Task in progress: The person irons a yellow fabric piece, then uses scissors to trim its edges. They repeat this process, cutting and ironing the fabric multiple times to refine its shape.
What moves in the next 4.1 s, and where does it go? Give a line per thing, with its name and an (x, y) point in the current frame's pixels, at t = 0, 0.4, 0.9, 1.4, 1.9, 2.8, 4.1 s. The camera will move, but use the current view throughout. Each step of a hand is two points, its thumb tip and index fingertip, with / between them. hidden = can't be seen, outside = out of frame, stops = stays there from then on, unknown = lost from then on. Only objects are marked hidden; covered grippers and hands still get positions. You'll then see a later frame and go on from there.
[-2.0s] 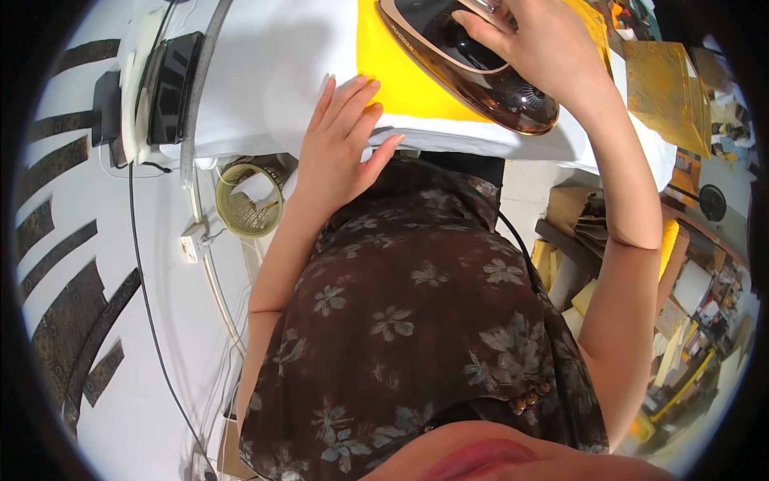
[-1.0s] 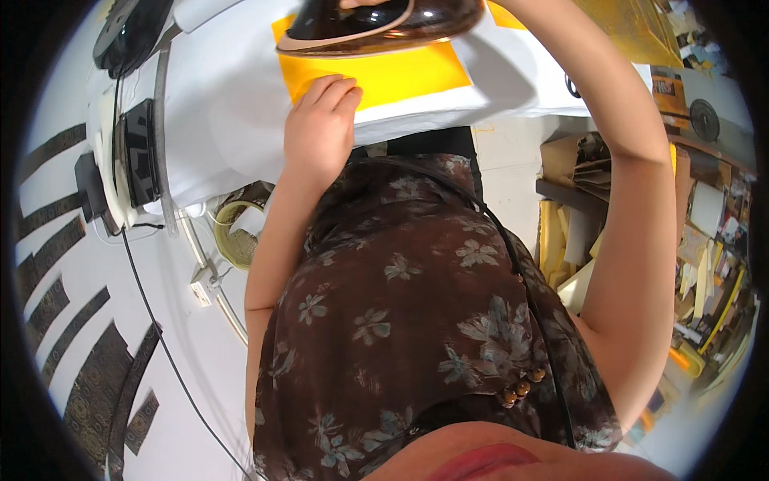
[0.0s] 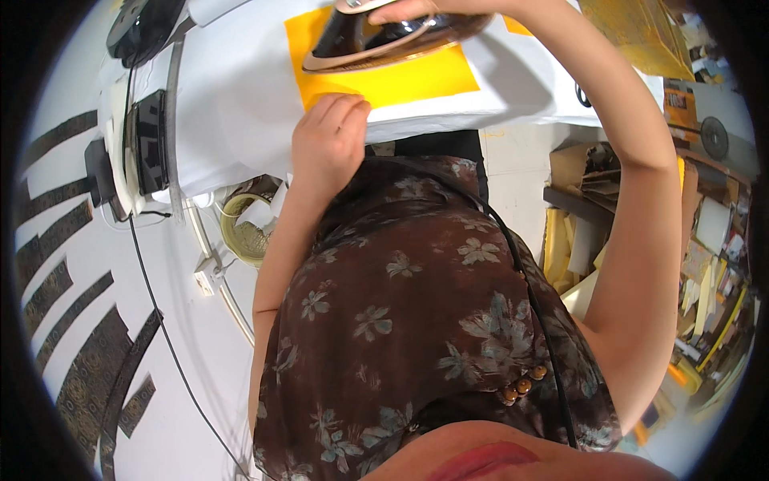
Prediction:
black and copper iron: (390, 36) outside hidden (118, 3) hidden hidden hidden
black scissors: (583, 94) (583, 94) (583, 76) (582, 69) (582, 65) (569, 33) (507, 1)
left hand: (362, 116)/(364, 109) (345, 106)/(346, 94) (388, 67)/(373, 20) (388, 75)/(378, 25) (375, 74)/(381, 35) (459, 133)/(445, 98) (460, 137)/(448, 105)
right hand: (378, 22)/outside outside unknown

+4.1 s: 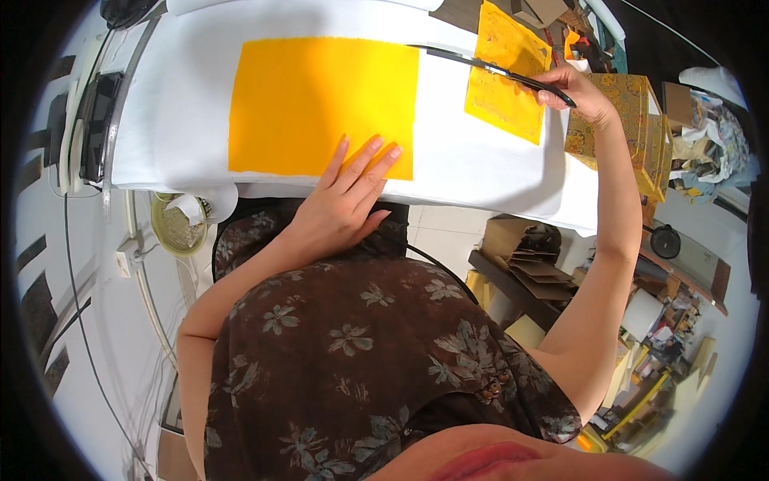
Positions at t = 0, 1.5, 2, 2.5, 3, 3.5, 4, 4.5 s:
black scissors: (493, 69) (486, 65) (477, 62) (474, 61) (463, 53) (461, 53) (459, 54) (446, 47)
right hand: (533, 99)/(525, 87) (530, 95)/(517, 83) (521, 88)/(509, 77) (522, 93)/(510, 82) (508, 83)/(491, 69) (507, 79)/(490, 72) (501, 83)/(487, 70) (490, 73)/(471, 65)

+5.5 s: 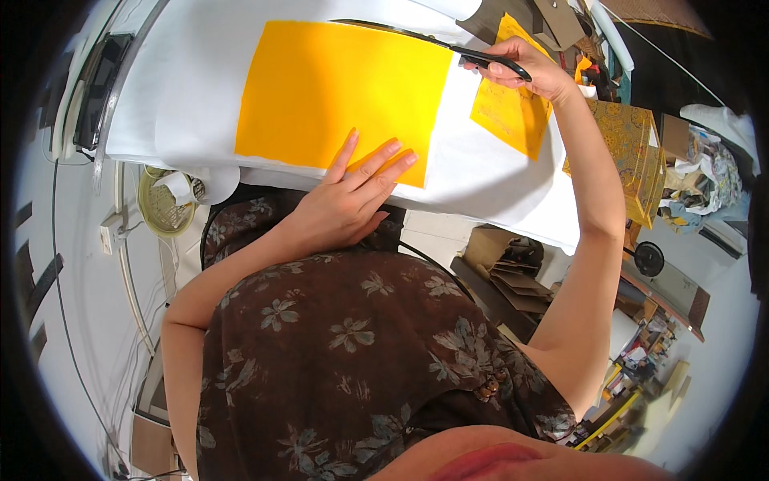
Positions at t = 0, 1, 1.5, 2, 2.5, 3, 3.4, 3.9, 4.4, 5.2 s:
black scissors: (439, 43) (415, 36) (394, 29) (377, 28) (422, 32) (333, 205) (299, 233) (284, 230) (263, 230) (260, 218)
roll of white backing paper: (447, 6) (447, 6) (447, 6) (447, 6) (447, 6) (213, 117) (213, 146) (214, 145) (213, 139) (213, 131)
left hand: (382, 213)/(389, 183) (379, 212)/(392, 181) (378, 212)/(393, 182) (377, 212)/(390, 184) (375, 218)/(395, 194) (196, 151)/(191, 137) (202, 156)/(210, 151) (200, 171)/(209, 157) stops
right hand: (485, 71)/(466, 67) (461, 60)/(446, 60) (437, 53)/(432, 56) (418, 52)/(414, 51) (463, 68)/(455, 53) (345, 285)/(346, 252) (302, 289)/(298, 271) (286, 278)/(280, 269) (265, 267)/(270, 286) (253, 255)/(246, 250)

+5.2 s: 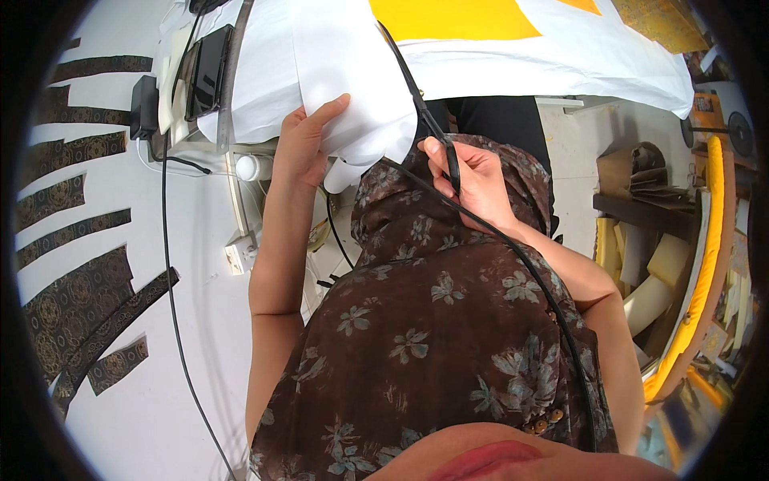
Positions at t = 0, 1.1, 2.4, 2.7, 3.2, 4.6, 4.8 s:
black scissors: (424, 106) (413, 82) (400, 49) (396, 35) (383, 11) outside (591, 4)
roll of white backing paper: (346, 70) (345, 63) (343, 60) (343, 57) (336, 50) (349, 10) (349, 10)
left hand: (345, 97)/(342, 95) (345, 98)/(342, 98) (351, 107)/(351, 105) (352, 108)/(353, 107) (354, 110)/(355, 110) (342, 66)/(330, 55) (349, 64)/(342, 61)
right hand: (429, 142)/(415, 156) (416, 116)/(404, 134) (404, 81)/(408, 118) (400, 70)/(404, 100) (393, 47)/(391, 83) (583, 54)/(591, 53) (588, 54)/(599, 53)

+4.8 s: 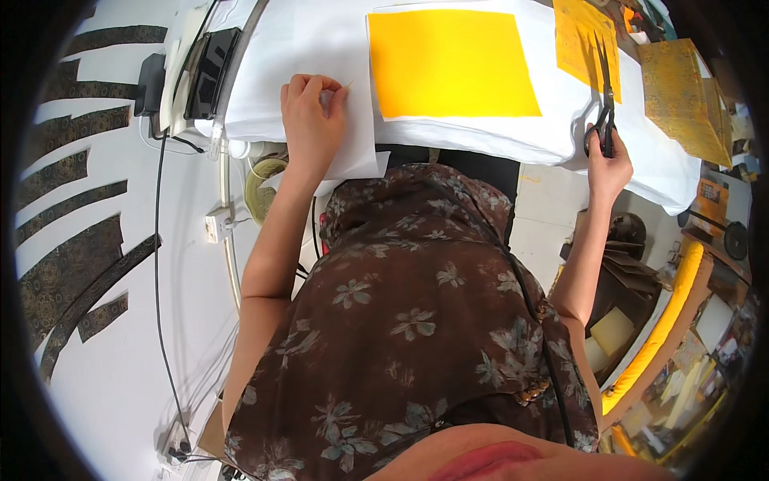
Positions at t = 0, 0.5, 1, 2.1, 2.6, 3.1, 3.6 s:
black scissors: (606, 99) (610, 93) (609, 102) (607, 124) stops
roll of white backing paper: (339, 54) (339, 54) outside (54, 215) hidden hidden hidden
left hand: (342, 93)/(335, 89) (237, 133)/(230, 137) outside unknown
right hand: (591, 129)/(606, 129) (602, 108)/(618, 97) outside unknown

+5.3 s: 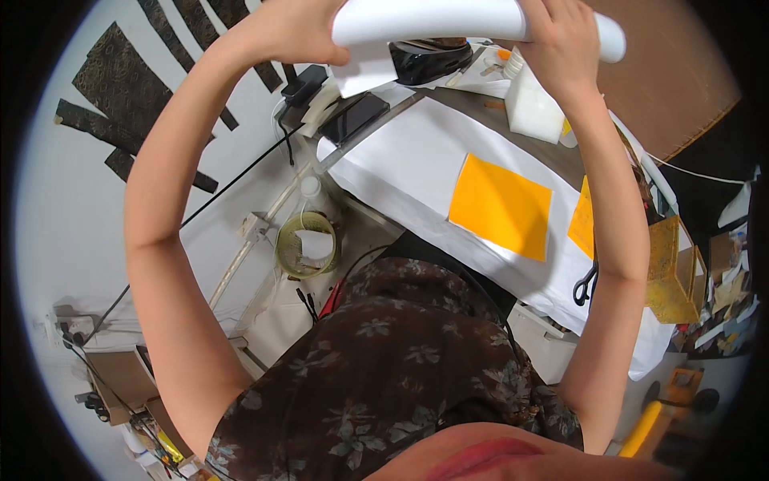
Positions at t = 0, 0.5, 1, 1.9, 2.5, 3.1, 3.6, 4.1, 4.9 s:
plain yellow fabric piece: (502, 207) (502, 207) (502, 207) (502, 207) (502, 209) (494, 215) stops
black scissors: (586, 283) (586, 283) (586, 283) (586, 283) (595, 266) (602, 278) (525, 333) (525, 321) (524, 318)
roll of white backing paper: (451, 17) (387, 34) (360, 16) (377, 38) (389, 54) hidden hidden hidden hidden
left hand: (340, 56)/(352, 17) (332, 76)/(351, 29) (373, 33)/(355, 25) (357, 44)/(336, 32) (454, 175)/(446, 154) (509, 280)/(523, 267) (503, 287)/(527, 263) stops
right hand: (517, 23)/outside (485, 8)/outside outside (567, 228)/(575, 220) (591, 289)/(597, 285) (587, 307)/(606, 294) (518, 363)/(515, 358) (516, 350)/(514, 344) (516, 344)/(512, 339)

